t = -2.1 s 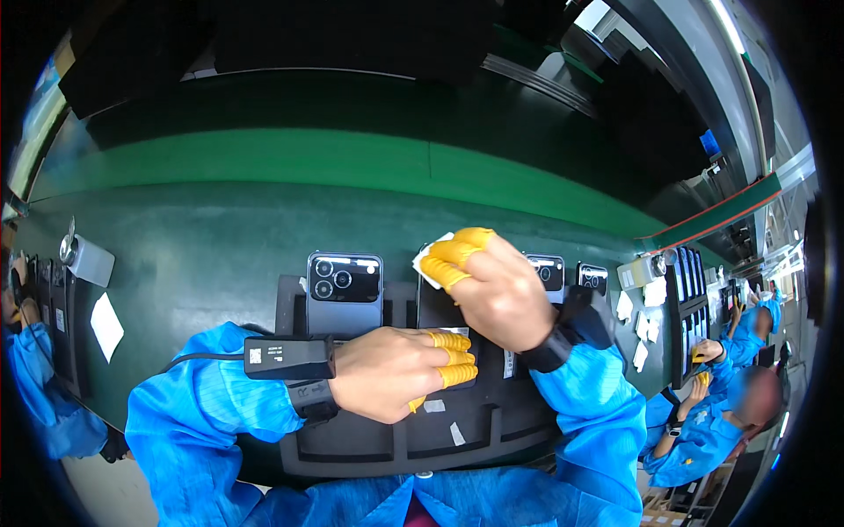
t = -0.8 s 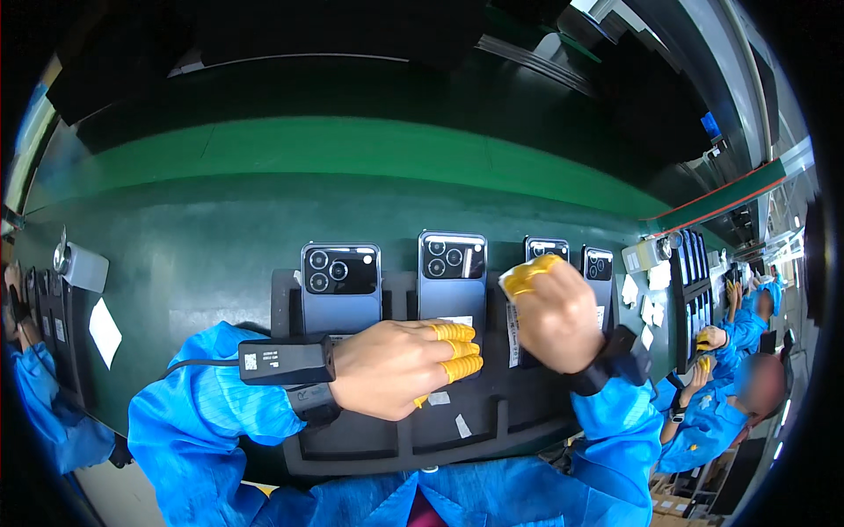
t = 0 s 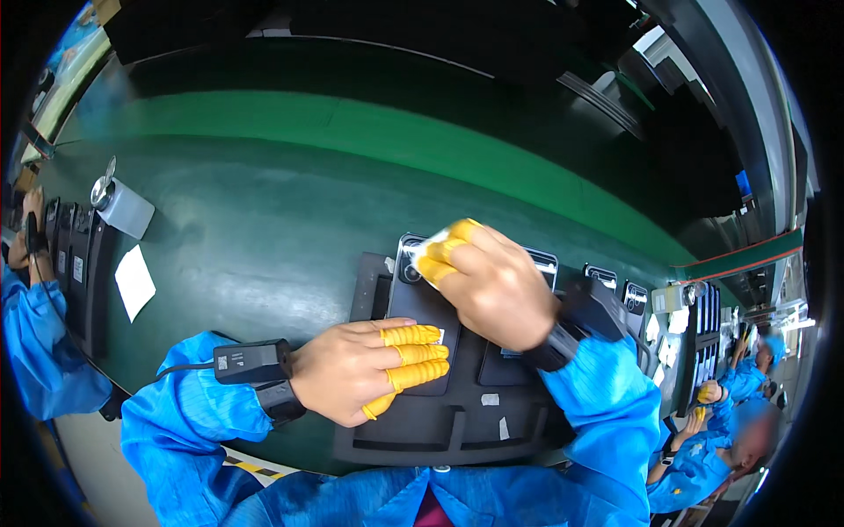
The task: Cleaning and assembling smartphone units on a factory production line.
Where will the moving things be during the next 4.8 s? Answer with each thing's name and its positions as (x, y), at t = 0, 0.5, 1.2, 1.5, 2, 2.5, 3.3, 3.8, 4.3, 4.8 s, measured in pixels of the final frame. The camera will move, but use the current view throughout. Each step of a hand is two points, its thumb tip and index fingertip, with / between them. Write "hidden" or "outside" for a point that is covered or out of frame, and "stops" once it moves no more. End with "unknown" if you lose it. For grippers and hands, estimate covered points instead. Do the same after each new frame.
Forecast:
white cleaning wipe: (427, 252) (435, 271) (388, 271) (418, 262) (455, 300) (456, 251) (424, 297) (450, 254) (422, 281) (491, 281)
right hand: (445, 295)/(440, 279) (456, 322)/(443, 303) (421, 291)/(413, 282) (448, 274)/(430, 262) (484, 311)/(466, 303) (481, 274)/(478, 265) (455, 333)/(436, 307) (480, 279)/(467, 260) (452, 333)/(435, 303) (518, 309)/(509, 293)

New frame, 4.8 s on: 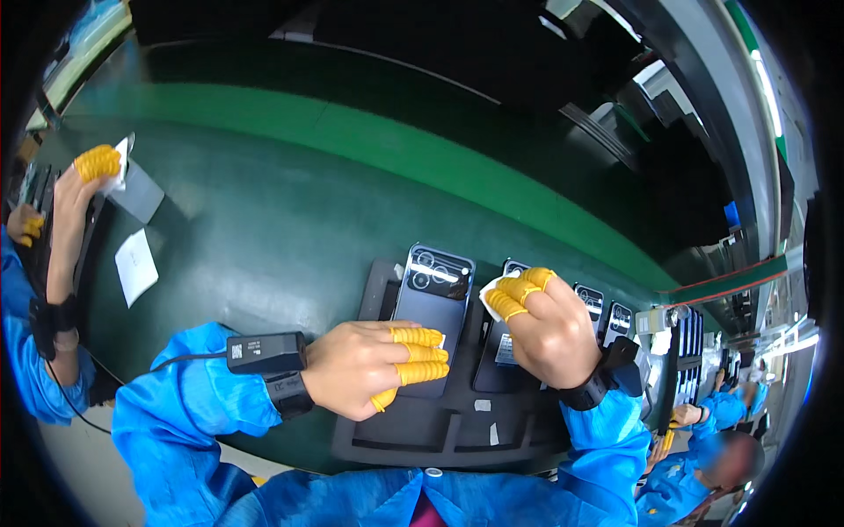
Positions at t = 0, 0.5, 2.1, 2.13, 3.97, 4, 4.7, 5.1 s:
white cleaning wipe: (491, 295) (778, 150) hidden hidden hidden hidden hidden hidden
grey-blue smartphone: (430, 315) (430, 315) (430, 315) (430, 315) (389, 258) (386, 259) (377, 279) (388, 293)
grey-blue smartphone: (587, 312) (587, 312) (587, 312) (587, 312) (587, 312) (587, 312) (587, 312) (556, 349)
grey-blue smartphone: (616, 329) (616, 329) (606, 376) (615, 382) (630, 373) (626, 374) (611, 390) (611, 390)
left hand: (390, 380)/(444, 367) (379, 363)/(429, 360) (392, 226)/(363, 187) (402, 216)/(355, 177) (313, 210)/(377, 250) (317, 212)/(380, 250) (405, 298)/(385, 225) (484, 262)/(441, 196)
right hand: (514, 322)/(507, 306) (777, 158)/(776, 133) (602, 318)/(637, 293) (611, 326)/(651, 299) (629, 340)/(668, 311) (616, 346)/(661, 314) (570, 324)/(606, 290) (542, 296)/(582, 257)

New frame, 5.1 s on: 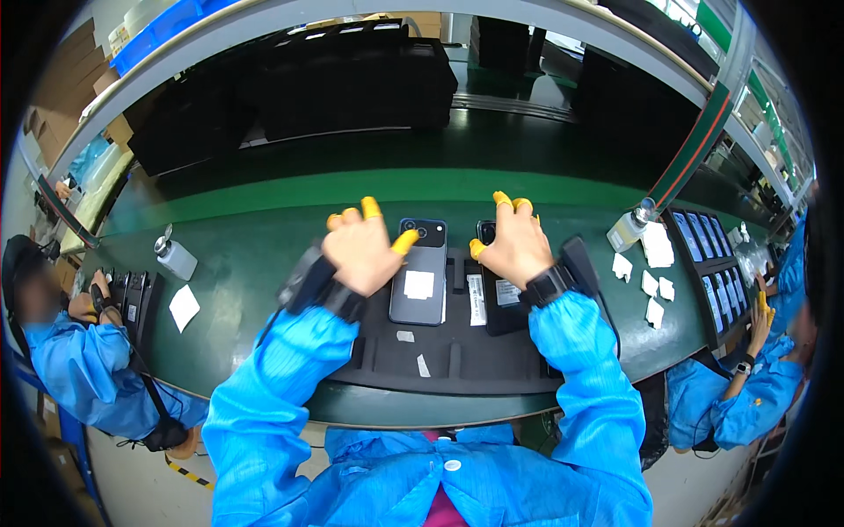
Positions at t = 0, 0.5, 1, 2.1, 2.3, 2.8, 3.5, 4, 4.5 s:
grey-blue smartphone: (344, 278) (342, 278) (341, 278) (341, 278) (341, 278) (349, 233) (361, 182) (517, 128) (517, 128)
grey-blue smartphone: (419, 271) (438, 270) (420, 299) (411, 267) (428, 290) (410, 321) (416, 189) (548, 128) (548, 128)
grey-blue smartphone: (502, 283) (518, 274) (506, 290) (506, 281) (497, 307) (497, 325) (477, 200) (597, 157) (597, 157)
grey-blue smartphone: (573, 299) (573, 299) (573, 299) (573, 299) (573, 299) (573, 299) (532, 202) (624, 167) (624, 167)
black foam tray: (456, 321) (456, 321) (456, 321) (456, 321) (456, 321) (456, 321) (448, 188) (600, 176) (600, 176)
left hand: (413, 237)/(364, 203) (454, 288)/(445, 206) (426, 345)/(436, 245) (397, 218)/(395, 218) (449, 274)/(409, 223) (399, 277)/(368, 240) (318, 214)/(311, 196) (479, 151)/(466, 140) (368, 80)/(369, 53)
right hand: (478, 247)/(506, 203) (501, 311)/(531, 216) (496, 328)/(497, 261) (493, 271)/(531, 204) (476, 294)/(511, 241) (536, 293)/(565, 270) (553, 205)/(564, 188) (534, 260)/(540, 229) (545, 293)/(549, 260)

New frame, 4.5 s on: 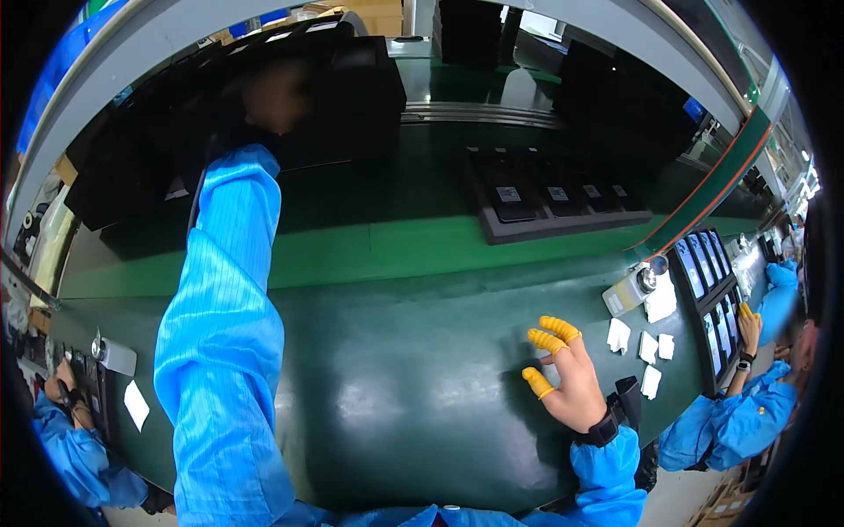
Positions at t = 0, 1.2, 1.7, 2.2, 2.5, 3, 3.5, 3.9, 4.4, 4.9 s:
black foam tray: hidden (388, 410) (399, 439) (383, 453) (378, 450) (399, 450) stops
grey-blue smartphone: hidden (259, 401) (271, 422) (246, 441) (244, 441) (275, 442) (272, 443) (267, 420) (248, 417) (248, 417)
grey-blue smartphone: hidden (345, 403) (356, 427) (338, 447) (336, 445) (359, 446) (359, 446) (359, 446) (358, 447) (351, 384)
grey-blue smartphone: hidden (438, 406) (450, 431) (437, 449) (433, 445) (451, 436) (451, 436) (451, 436) (450, 446) (439, 398)
grey-blue smartphone: hidden (524, 394) (534, 413) (534, 425) (527, 420) (534, 408) (540, 416) (516, 396) (527, 386) (527, 386)
left hand: (297, 101)/(296, 66) (451, 498)/(456, 479) (229, 421)/(208, 402) (201, 441)/(183, 425) (203, 442)/(184, 425) (253, 405)/(237, 380) (284, 401)/(256, 379) (299, 353)/(277, 328) (374, 391)/(350, 374) (375, 336)/(344, 309)
right hand: (527, 377)/(533, 339) (548, 405)/(572, 370) (563, 407)/(579, 387) (571, 414)/(589, 392) (566, 407)/(582, 385) (539, 378)/(546, 355) (510, 386)/(521, 348) (463, 355)/(473, 328) (402, 411)/(424, 366) (409, 342)/(432, 302)

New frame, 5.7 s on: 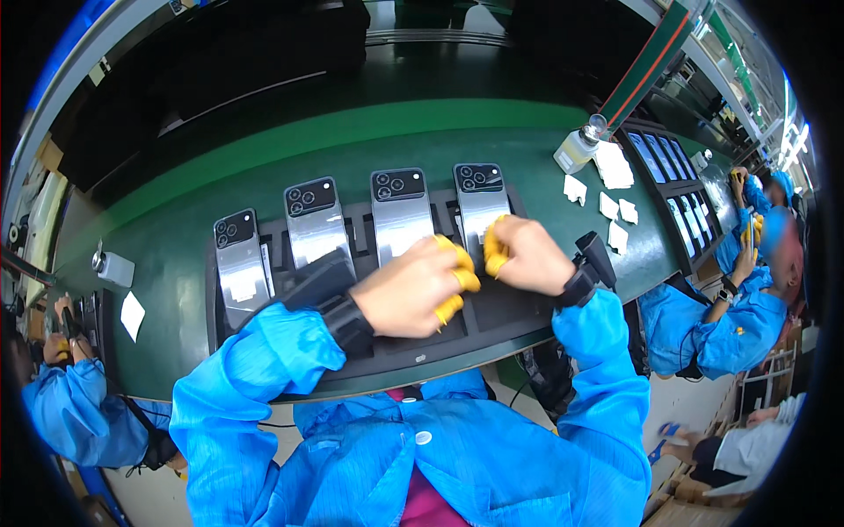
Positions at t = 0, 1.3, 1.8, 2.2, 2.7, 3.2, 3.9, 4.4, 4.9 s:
grey-blue smartphone: (241, 266) (241, 266) (241, 266) (241, 266) (241, 266) (255, 260) (280, 262) (248, 252) (237, 257)
clear protective films: hidden (389, 212) (330, 213) (324, 226) (237, 263) (318, 176) (589, 341) (586, 352) hidden
left hand: (454, 303)/(474, 282) (416, 347)/(420, 287) (389, 407)/(398, 347) (367, 366)/(348, 298) (333, 421)/(327, 367) (309, 365)/(278, 305) (280, 310)/(250, 248) (271, 297)/(223, 245) (235, 285)/(198, 254)
right hand: (494, 258)/(493, 250) (421, 230)/(419, 231) (328, 294)/(327, 270) (324, 206)/(320, 210) (254, 319)/(258, 287) (356, 155)/(355, 152) (608, 330)/(618, 325) (602, 334)/(593, 335) (552, 278)/(562, 274)

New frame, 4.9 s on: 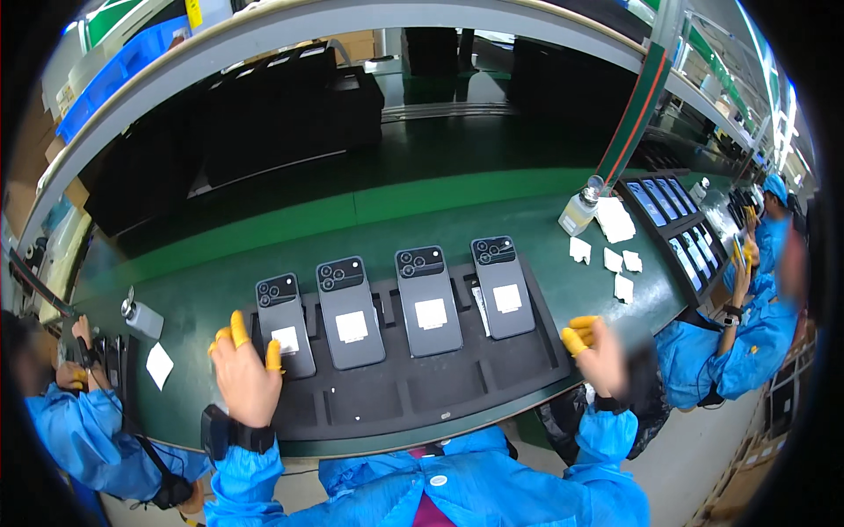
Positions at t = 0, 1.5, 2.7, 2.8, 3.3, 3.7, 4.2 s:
left hand: (270, 350)/(235, 319) (496, 373)/(512, 325) (482, 375)/(496, 329) (481, 376)/(499, 329) (481, 371)/(499, 330) (477, 371)/(500, 330) (484, 372)/(501, 330)
right hand: (566, 333)/(576, 329) (541, 233)/(529, 228) (521, 231)/(519, 234) stops

